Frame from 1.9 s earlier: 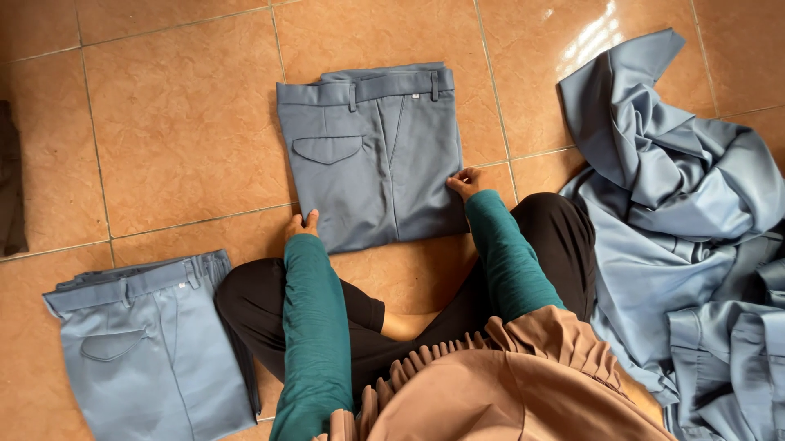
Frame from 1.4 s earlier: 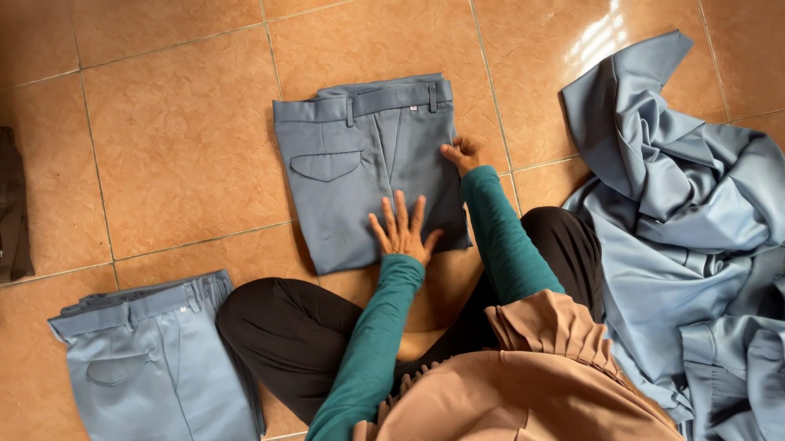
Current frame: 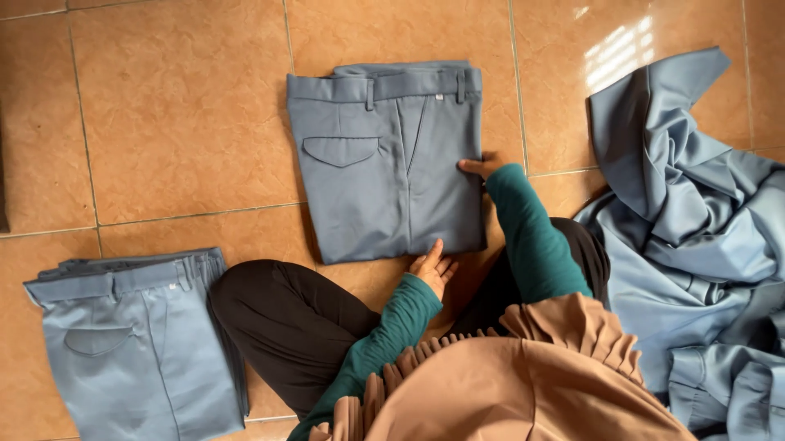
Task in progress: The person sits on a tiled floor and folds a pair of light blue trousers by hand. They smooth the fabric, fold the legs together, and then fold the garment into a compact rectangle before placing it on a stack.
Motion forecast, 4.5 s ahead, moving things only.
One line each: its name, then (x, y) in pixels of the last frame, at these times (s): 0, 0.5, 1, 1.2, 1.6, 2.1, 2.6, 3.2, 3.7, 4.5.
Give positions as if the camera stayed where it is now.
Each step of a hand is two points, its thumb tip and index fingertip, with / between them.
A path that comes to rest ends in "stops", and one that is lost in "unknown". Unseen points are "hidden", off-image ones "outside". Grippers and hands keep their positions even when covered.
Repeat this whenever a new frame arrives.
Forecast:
light blue trousers: (390, 165) (380, 195) (348, 224) (201, 261) (99, 381) (133, 371) (139, 376) (147, 364) (147, 363) (131, 350)
left hand: (443, 240)/(439, 246) (403, 262)/(392, 270) (302, 296)/(300, 274) (182, 357)/(182, 336) outside (224, 433)/(217, 426) (248, 425)/(243, 418) (254, 417)/(246, 416) (235, 429)/(225, 433) (192, 296)/(158, 286)
right hand: (460, 163)/(469, 160) (460, 159)/(462, 157) (445, 93)/(461, 63) (259, 99)/(276, 26) (176, 271)/(180, 230) (211, 263)/(205, 242) (212, 279)/(203, 257) (207, 250)/(215, 234) (227, 255)/(234, 242) (213, 279)/(187, 259)

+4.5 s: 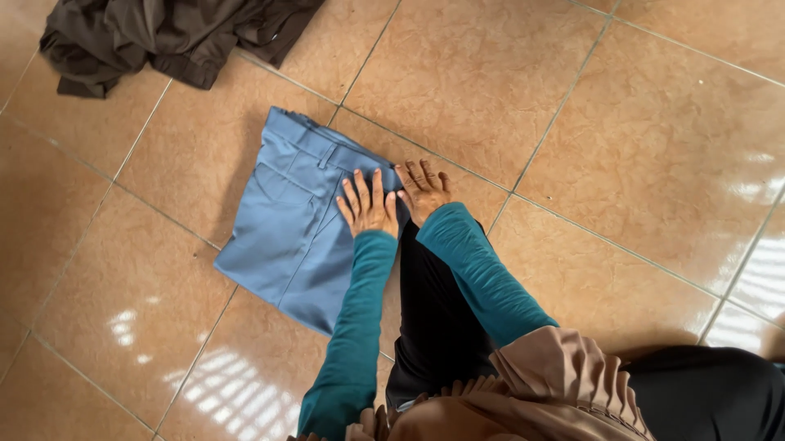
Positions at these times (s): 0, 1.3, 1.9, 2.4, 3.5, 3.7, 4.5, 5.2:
left hand: (391, 195)/(376, 170) (602, 225)/(595, 198) outside outside outside outside (768, 350)/(777, 310) (760, 329)/(774, 300)
right hand: (401, 193)/(398, 166) (603, 227)/(629, 211) outside outside outside outside outside outside

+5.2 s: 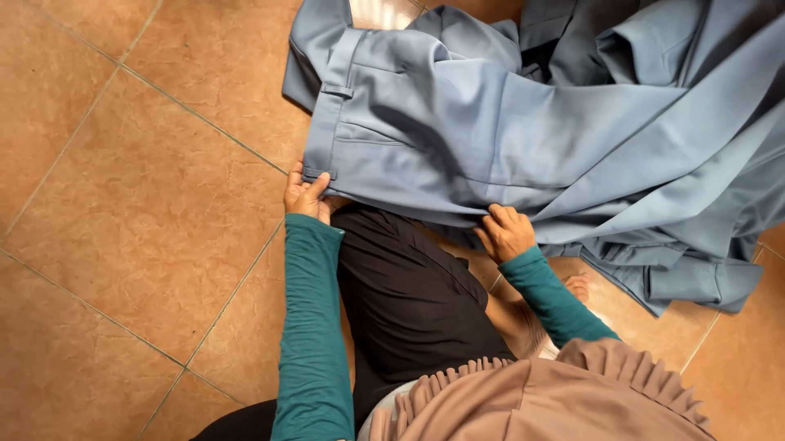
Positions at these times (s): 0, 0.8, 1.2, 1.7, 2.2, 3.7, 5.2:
light blue trousers: (540, 141) (396, 145) (316, 175) (310, 171) (264, 214) (207, 267) (209, 271)
left hand: (328, 174)/(303, 157) (172, 307)/(145, 316) (120, 434)/outside (189, 336)/(253, 323) (115, 380)/(127, 368) (197, 333)/(191, 330) (241, 333)/(203, 307)
right hand: (477, 226)/(485, 221) (260, 217)/(270, 219) (237, 303)/(236, 303) (247, 279)/(251, 280) (269, 262)/(273, 263) (278, 182)/(289, 168) (247, 206)/(238, 192)

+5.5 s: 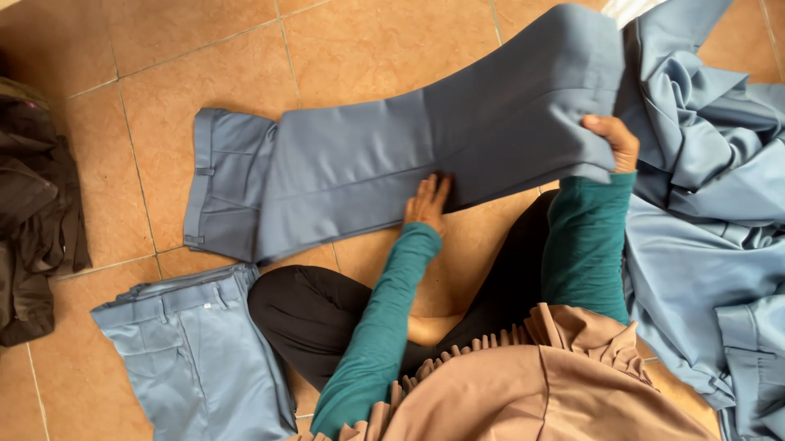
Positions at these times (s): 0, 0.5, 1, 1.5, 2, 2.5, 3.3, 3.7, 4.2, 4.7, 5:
light blue trousers: (411, 153) (441, 158) (376, 175) (369, 175) (401, 166) (391, 153) (405, 158) (404, 165) (402, 169) (349, 220) (355, 168)
left hand: (437, 220)/(446, 178) (502, 183)/(509, 162) (368, 193)/(359, 187) (372, 213)/(359, 188) (438, 236)/(412, 203) (459, 232)/(456, 244) (351, 204)/(343, 203) (355, 232)/(346, 226) (380, 231)/(356, 235) (324, 256)/(316, 251) (407, 163)/(375, 133)
right hand: (597, 125)/(588, 112) (583, 145)/(577, 98) (414, 187)/(415, 151) (499, 161)/(516, 143) (516, 145)/(525, 116) (342, 177)/(349, 128) (465, 195)/(455, 171) (470, 197)/(463, 170) (441, 241)/(452, 181) (424, 252)/(394, 224) (412, 225)/(413, 217)

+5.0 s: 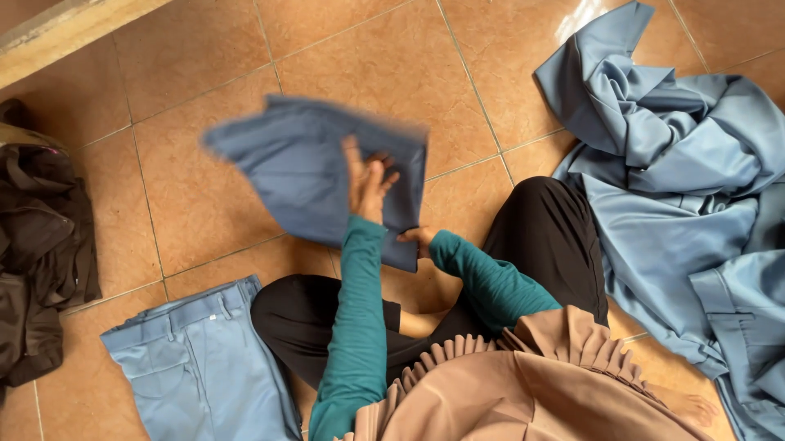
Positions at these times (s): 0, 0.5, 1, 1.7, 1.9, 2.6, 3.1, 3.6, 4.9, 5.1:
light blue trousers: (337, 178) (379, 172) (385, 206) (265, 241) (167, 347) (207, 388) (196, 381) stops
left hand: (378, 160)/(350, 140) (382, 216)/(381, 237) (374, 250)/(362, 258) (217, 304)/(211, 291) (151, 434)/(126, 440) outside (205, 381)/(173, 394) (222, 328)/(195, 325) (353, 206)/(343, 194) (423, 180)/(412, 166)
right hand: (397, 233)/(399, 228) (413, 227)/(418, 222) (431, 192)/(437, 193) (308, 147)/(303, 127) (218, 228)/(226, 207) (239, 317)/(241, 278) (225, 311)/(202, 295) (237, 320)/(212, 307) (372, 199)/(374, 174) (435, 177)/(443, 154)

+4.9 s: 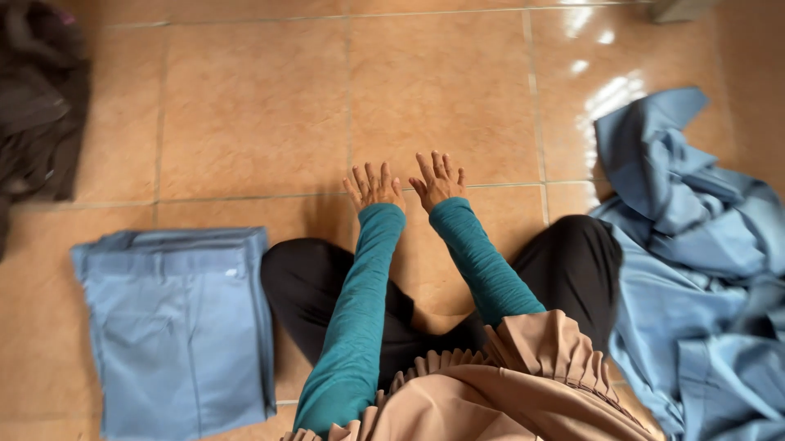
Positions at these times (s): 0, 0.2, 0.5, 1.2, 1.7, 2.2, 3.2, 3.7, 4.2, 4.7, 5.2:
light blue trousers: hidden hidden outside outside outside (743, 381) (728, 364) (680, 303) (612, 230) (509, 201) (508, 199)
left hand: (395, 179)/(384, 164) (469, 176)/(460, 159) (499, 173)/(489, 155) (704, 341)/(725, 322) (629, 316)/(641, 303) (651, 235)/(636, 261) (646, 251)/(631, 246) (572, 169)/(557, 172) (436, 132)/(418, 144) (297, 160)/(293, 179) (419, 181)/(441, 192)
right hand: (410, 179)/(418, 155) (477, 177)/(489, 157) (510, 177)/(525, 158) (742, 368)/outside (775, 425)/outside (667, 275)/(689, 261) (613, 305)/(646, 280) (608, 278)/(646, 235) (532, 186)/(527, 153) (441, 211)/(434, 201) (442, 204)/(439, 195)

